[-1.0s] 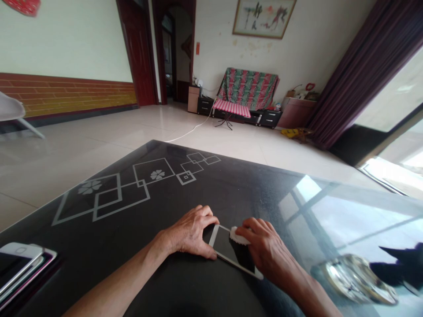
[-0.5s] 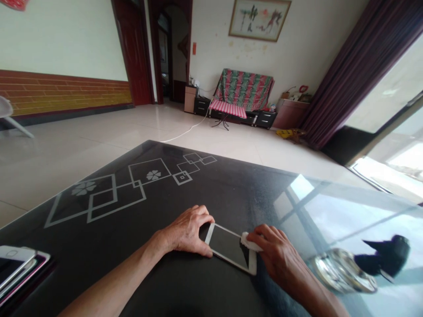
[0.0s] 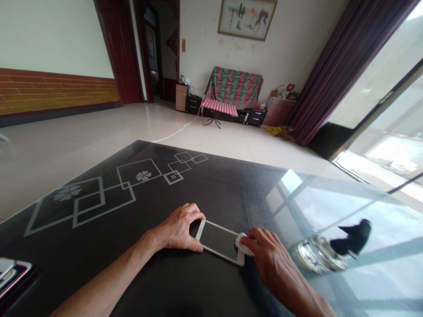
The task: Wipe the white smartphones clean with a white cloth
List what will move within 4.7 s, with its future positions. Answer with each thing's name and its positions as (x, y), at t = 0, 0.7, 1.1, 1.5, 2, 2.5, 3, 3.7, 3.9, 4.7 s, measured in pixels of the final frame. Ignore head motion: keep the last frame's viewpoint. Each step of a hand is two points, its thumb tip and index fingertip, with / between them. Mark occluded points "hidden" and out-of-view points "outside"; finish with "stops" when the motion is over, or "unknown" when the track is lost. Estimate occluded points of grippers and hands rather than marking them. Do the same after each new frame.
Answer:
white cloth: (243, 244) (240, 235) (243, 266) (238, 232) (238, 233) (213, 226) (222, 226) (244, 234) (245, 237) (241, 265)
right hand: (254, 249)/(238, 248) (250, 240)/(236, 237) (254, 272)/(237, 267) (248, 236)/(234, 233) (249, 237)/(234, 234) (220, 228)/(211, 228) (233, 230)/(219, 228) (254, 240)/(239, 234) (255, 245)/(240, 236) (252, 272)/(235, 266)

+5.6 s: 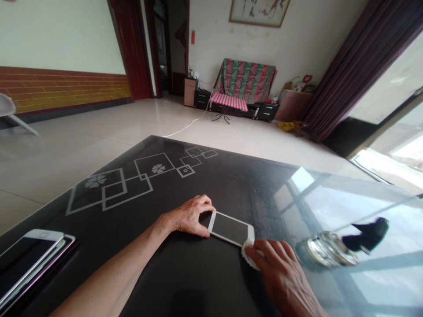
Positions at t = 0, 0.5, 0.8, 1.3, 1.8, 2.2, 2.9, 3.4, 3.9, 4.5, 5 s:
white cloth: (250, 254) (227, 241) (215, 235) (255, 253) (222, 230) (216, 224) (219, 219) (220, 213) (228, 214) (256, 225) (258, 239)
left hand: (208, 236)/(218, 214) (208, 231)/(219, 214) (206, 227)/(218, 213) (208, 235)/(218, 215) (208, 236)/(217, 215) stops
right hand: (264, 258)/(247, 251) (230, 247)/(222, 244) (220, 240)/(213, 242) (263, 255)/(246, 251) (226, 234)/(217, 235) (220, 226)/(214, 226) (222, 222)/(215, 220) (225, 216)/(216, 215) (232, 216)/(223, 214) (263, 227)/(250, 224) (265, 245)/(253, 240)

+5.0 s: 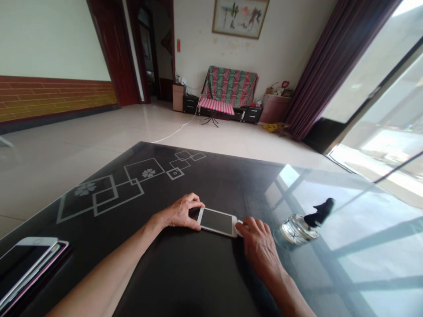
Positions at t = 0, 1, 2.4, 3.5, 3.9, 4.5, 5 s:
white cloth: (239, 228) (235, 228) (224, 235) (205, 229) (225, 220) (224, 215) (199, 226)
right hand: (245, 232)/(235, 229) (239, 232)/(233, 232) (228, 237)/(224, 240) (213, 233)/(203, 235) (230, 225)/(221, 223) (230, 221)/(221, 215) (208, 232)/(195, 228)

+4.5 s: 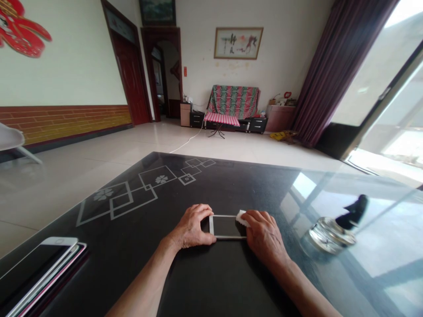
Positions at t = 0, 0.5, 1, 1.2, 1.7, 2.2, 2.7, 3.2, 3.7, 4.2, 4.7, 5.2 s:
white smartphone: (229, 227) (230, 227) (229, 227) (229, 227) (230, 227) (230, 234) (230, 239) (229, 242) (229, 241) (230, 242) (232, 238) (231, 233)
white cloth: (243, 218) (217, 229) (231, 222) (229, 228) (236, 224) (237, 230) (241, 238) (241, 239) (241, 239) (241, 233) (228, 228) (228, 223)
left hand: (213, 241)/(216, 218) (213, 240)/(216, 217) (213, 241)/(216, 218) (214, 243)/(216, 217) (215, 242)/(217, 216) (212, 245)/(218, 219) (212, 251)/(219, 222) (210, 252)/(217, 220) (212, 252)/(217, 220) (214, 257)/(216, 226) (215, 253)/(216, 225) (216, 246)/(217, 219)
right hand: (249, 225)/(239, 219) (227, 235)/(213, 231) (241, 229)/(230, 225) (238, 234)/(227, 230) (245, 232)/(235, 226) (245, 235)/(238, 233) (249, 242)/(241, 241) (250, 244)/(241, 240) (250, 245)/(240, 241) (249, 242)/(237, 237) (235, 236)/(225, 229) (237, 233)/(226, 224)

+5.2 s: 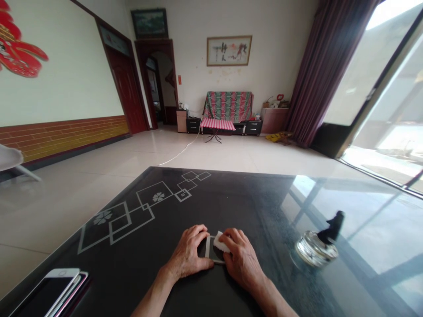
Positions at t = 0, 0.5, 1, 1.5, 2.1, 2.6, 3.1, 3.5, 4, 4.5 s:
white cloth: (221, 242) (221, 244) (218, 246) (239, 245) (225, 251) (240, 250) (213, 249) (215, 263) (213, 250) (210, 252)
left hand: (210, 266)/(212, 237) (211, 266)/(212, 237) (212, 269)/(212, 239) (215, 272)/(213, 238) (210, 270)/(212, 239) (212, 272)/(212, 240) (210, 273)/(211, 238) (209, 274)/(211, 239) (208, 270)/(211, 240) (198, 258)/(211, 240)
right hand: (230, 251)/(219, 243) (231, 253)/(219, 244) (227, 255)/(214, 246) (244, 249)/(237, 249) (232, 257)/(222, 255) (245, 253)/(235, 253) (217, 249)/(210, 249) (221, 265)/(212, 268) (217, 253)/(209, 254) (216, 257)/(205, 254)

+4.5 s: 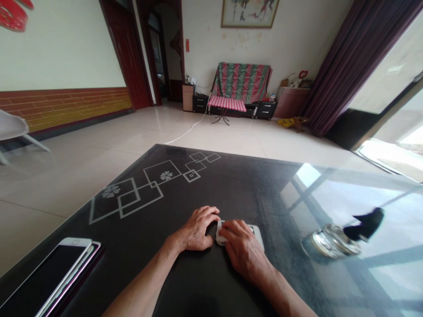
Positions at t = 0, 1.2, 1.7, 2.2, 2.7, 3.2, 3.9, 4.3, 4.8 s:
white smartphone: (239, 236) (240, 234) (241, 234) (242, 244) (243, 251) (245, 250) (250, 251) (279, 278) (287, 282)
white cloth: (221, 235) (248, 238) (251, 226) (258, 254) (259, 236) (266, 245) (259, 251) (274, 251) (253, 253)
left hand: (208, 239)/(222, 223) (225, 256)/(224, 222) (221, 245)/(225, 220) (221, 250)/(226, 227) (217, 247)/(222, 226) (217, 229)/(224, 225) (229, 241)/(230, 228) (254, 261)/(253, 247) (233, 238)/(238, 231)
right hand: (227, 240)/(216, 237) (256, 241)/(244, 237) (258, 231)/(248, 229) (270, 265)/(257, 263) (269, 239)/(260, 241) (272, 244)/(265, 249) (268, 253)/(262, 257) (285, 253)/(280, 262) (270, 262)/(259, 259)

